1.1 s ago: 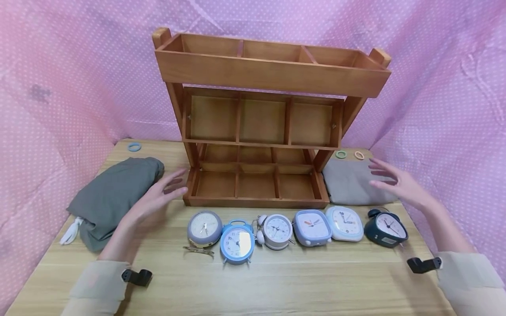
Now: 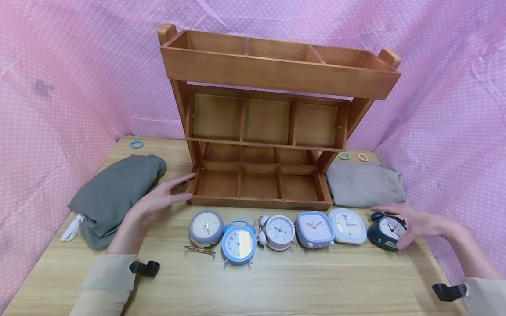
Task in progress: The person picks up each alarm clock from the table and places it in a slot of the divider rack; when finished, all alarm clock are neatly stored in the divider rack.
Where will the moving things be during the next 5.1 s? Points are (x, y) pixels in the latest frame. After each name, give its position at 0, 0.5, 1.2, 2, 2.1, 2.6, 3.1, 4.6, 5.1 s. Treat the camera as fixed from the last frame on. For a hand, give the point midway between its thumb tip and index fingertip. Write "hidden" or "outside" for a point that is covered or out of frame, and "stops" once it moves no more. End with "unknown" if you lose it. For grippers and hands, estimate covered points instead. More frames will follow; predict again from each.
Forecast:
dark teal alarm clock: (388, 232) (387, 231) (387, 231) (387, 216) (384, 212) (345, 200) (287, 189) (221, 173) (219, 178)
right hand: (386, 231) (386, 230) (387, 228) (385, 214) (382, 210) (342, 199) (282, 188) (214, 173) (212, 178)

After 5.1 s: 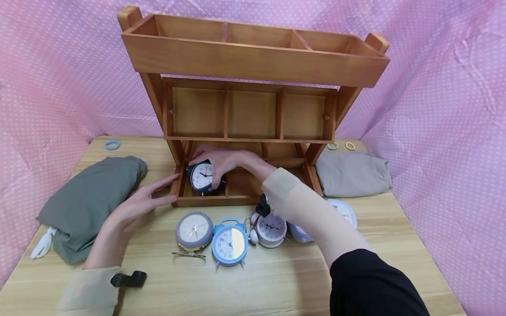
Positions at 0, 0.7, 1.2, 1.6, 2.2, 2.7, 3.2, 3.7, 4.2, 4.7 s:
right hand: (196, 178) (200, 180) (200, 180) (199, 179) (199, 179) (201, 174) (238, 172) (285, 180) (317, 191) (335, 205)

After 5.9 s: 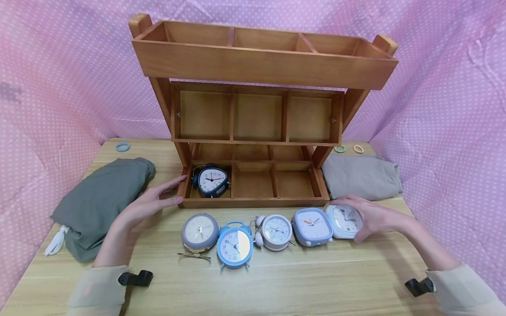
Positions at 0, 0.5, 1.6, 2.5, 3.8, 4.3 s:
pale blue rounded square alarm clock: (345, 220) (345, 220) (328, 192) (263, 174) (253, 181) (253, 183)
right hand: (343, 226) (341, 226) (325, 195) (258, 175) (250, 181) (249, 184)

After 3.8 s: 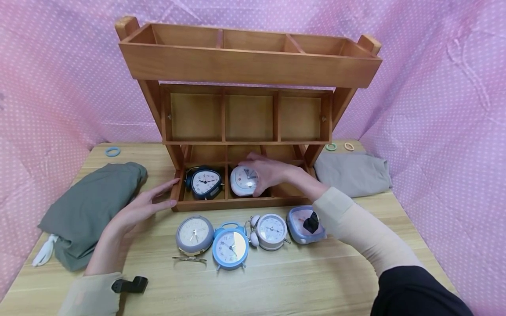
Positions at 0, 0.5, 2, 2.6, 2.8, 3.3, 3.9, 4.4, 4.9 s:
right hand: (243, 182) (242, 185) (243, 183) (255, 178) (266, 177) (290, 193) (302, 220) (305, 226) (304, 227)

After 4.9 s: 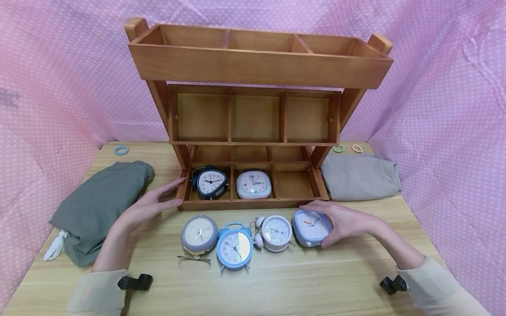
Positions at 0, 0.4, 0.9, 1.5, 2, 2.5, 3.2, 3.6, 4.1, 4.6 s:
periwinkle square alarm clock: (312, 226) (313, 227) (318, 215) (305, 182) (299, 176) (296, 178) (295, 180) stops
right hand: (309, 229) (310, 230) (316, 217) (302, 183) (295, 177) (293, 179) (292, 181) stops

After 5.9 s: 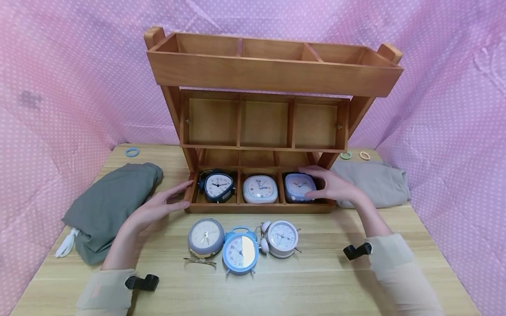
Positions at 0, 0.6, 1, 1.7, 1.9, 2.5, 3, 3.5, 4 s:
white twin-bell alarm clock: (281, 238) (281, 238) (281, 238) (281, 238) (281, 238) (282, 237) (282, 235) (290, 215) (312, 172)
right hand: (301, 184) (297, 189) (279, 214) (275, 242) (275, 244) (276, 245) (277, 242) (286, 222) (306, 179)

